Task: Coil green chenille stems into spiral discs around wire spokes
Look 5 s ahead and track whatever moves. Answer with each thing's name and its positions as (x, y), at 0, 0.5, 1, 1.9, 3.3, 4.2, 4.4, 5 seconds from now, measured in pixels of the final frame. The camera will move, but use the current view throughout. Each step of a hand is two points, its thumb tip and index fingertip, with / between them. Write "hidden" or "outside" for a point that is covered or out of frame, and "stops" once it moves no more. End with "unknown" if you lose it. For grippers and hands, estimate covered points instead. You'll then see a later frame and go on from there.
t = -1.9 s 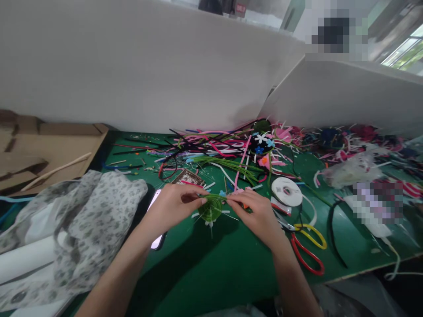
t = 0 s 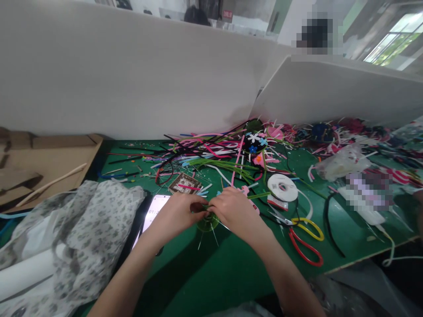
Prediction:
green chenille spiral disc on wire spokes: (208, 220) (207, 218) (202, 203) (207, 210) (207, 212) (206, 212) (207, 217) (205, 208)
pink hot glue gun: (246, 194) (246, 194) (241, 196) (240, 191) (237, 193) stops
left hand: (206, 211)/(210, 209) (204, 209)/(206, 211) (201, 196)/(195, 202) (206, 202)/(202, 207) (206, 203)/(202, 209) (204, 203)/(200, 209) (205, 207)/(203, 212) (204, 198)/(207, 195)
right hand: (211, 207)/(214, 211) (217, 211)/(212, 211) (238, 201)/(247, 191) (243, 199)/(247, 188) (240, 201)/(244, 189) (245, 192)/(243, 182) (230, 196)/(221, 189) (230, 202)/(225, 199)

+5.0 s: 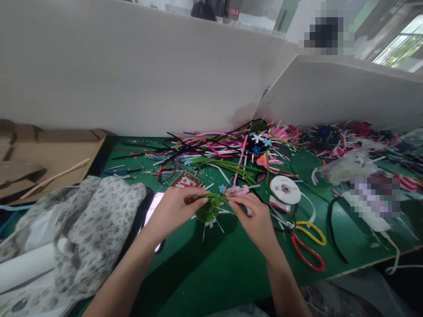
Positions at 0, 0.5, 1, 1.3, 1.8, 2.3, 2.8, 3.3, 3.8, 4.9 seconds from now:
green chenille spiral disc on wire spokes: (208, 208) (207, 202) (212, 200) (216, 196) (217, 217) (215, 222) (220, 224) (225, 230) (232, 228) (221, 216)
left hand: (207, 198)/(210, 195) (205, 194)/(206, 189) (207, 193)/(209, 188) (213, 198)/(213, 187) (212, 212)/(218, 203) (207, 211)/(214, 212) (207, 195)/(211, 181) (206, 192)/(199, 172) (206, 191)/(204, 179) (214, 215)/(222, 193)
right hand: (233, 203)/(228, 199) (221, 216)/(221, 200) (217, 213)/(221, 198) (227, 203)/(227, 191) (222, 210)/(209, 206) (216, 211)/(213, 209) (223, 213)/(223, 218) (231, 218)/(232, 227) (252, 226)/(245, 220) (226, 210)/(224, 209)

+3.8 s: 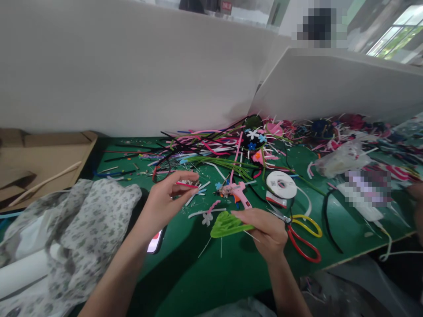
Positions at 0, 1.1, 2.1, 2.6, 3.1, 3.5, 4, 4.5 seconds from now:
green chenille spiral disc on wire spokes: (226, 225) (216, 214) (208, 210) (209, 213) (211, 221) (211, 218) (201, 203) (209, 208)
left hand: (199, 189)/(197, 177) (208, 213)/(215, 191) (204, 194)/(204, 198) (205, 194)/(204, 198) (208, 212)/(209, 209) (206, 211)/(208, 210) (197, 199)/(196, 197) (204, 202)/(206, 201)
right hand: (246, 223)/(238, 217) (221, 208)/(220, 207) (230, 202)/(222, 199) (223, 209)/(222, 203) (218, 205)/(216, 207) (215, 201)/(213, 203) (232, 196)/(242, 187) (241, 195)/(245, 187)

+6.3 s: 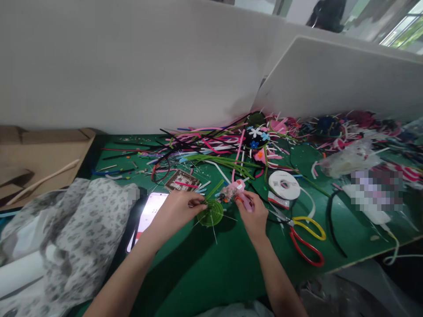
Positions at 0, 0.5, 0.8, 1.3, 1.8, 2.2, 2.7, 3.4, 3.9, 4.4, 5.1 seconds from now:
green chenille spiral disc on wire spokes: (211, 212) (210, 213) (210, 218) (208, 213) (208, 208) (207, 204) (210, 201) (210, 228) (206, 233) (206, 221) (208, 222)
left hand: (205, 205)/(206, 205) (205, 205)/(206, 205) (205, 209)/(209, 210) (203, 204)/(206, 203) (201, 201)/(203, 199) (200, 198)/(201, 196) (204, 200)/(205, 194) (204, 217)/(211, 200) (200, 218)/(210, 204) (199, 210)/(200, 200) (200, 211)/(194, 203)
right hand: (239, 199)/(243, 193) (239, 196)/(247, 191) (239, 197)/(235, 188) (230, 202)/(224, 201) (230, 206)/(222, 200) (220, 211)/(218, 200) (223, 198)/(220, 194) (212, 214)/(207, 217) (208, 218)/(203, 222) (235, 192)/(233, 189) (242, 196)/(247, 183)

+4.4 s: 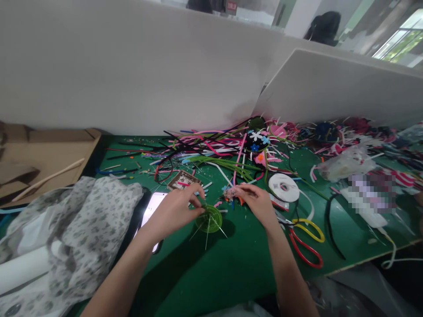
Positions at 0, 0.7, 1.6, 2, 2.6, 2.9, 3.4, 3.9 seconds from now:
left hand: (202, 209)/(204, 199) (204, 209)/(198, 201) (205, 210)/(200, 204) (205, 212)/(199, 206) (206, 212)/(202, 206) (207, 211)/(206, 208) stops
right hand: (237, 192)/(235, 190) (243, 196)/(247, 185) (241, 202)/(243, 188) (240, 202)/(243, 188) (241, 202)/(244, 190) (241, 201)/(246, 189) stops

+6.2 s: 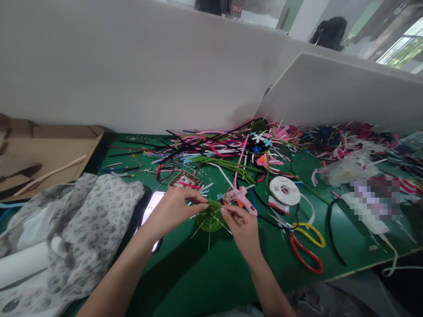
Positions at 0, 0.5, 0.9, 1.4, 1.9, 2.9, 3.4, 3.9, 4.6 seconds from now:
green chenille spiral disc on wire spokes: (211, 216) (211, 214) (212, 212) (210, 211) (202, 208) (203, 208) (202, 208) (203, 209) (208, 219)
long green chenille stem: hidden hidden hidden hidden (236, 168) (264, 174) (263, 173) (261, 170) (263, 185)
left hand: (207, 204)/(207, 206) (206, 203)/(209, 203) (204, 202)/(208, 202) (203, 200)/(207, 200) (195, 196)/(199, 196) (197, 196)/(200, 195) (196, 195)/(200, 195) (196, 196)/(201, 196) (200, 206)/(206, 205)
right hand: (223, 211)/(221, 209) (224, 209)/(222, 206) (224, 206)/(220, 203) (230, 195)/(226, 195) (233, 171)/(236, 170) (233, 182)/(234, 178) (227, 182)/(224, 181) (231, 173)/(227, 176) (226, 195)/(222, 198)

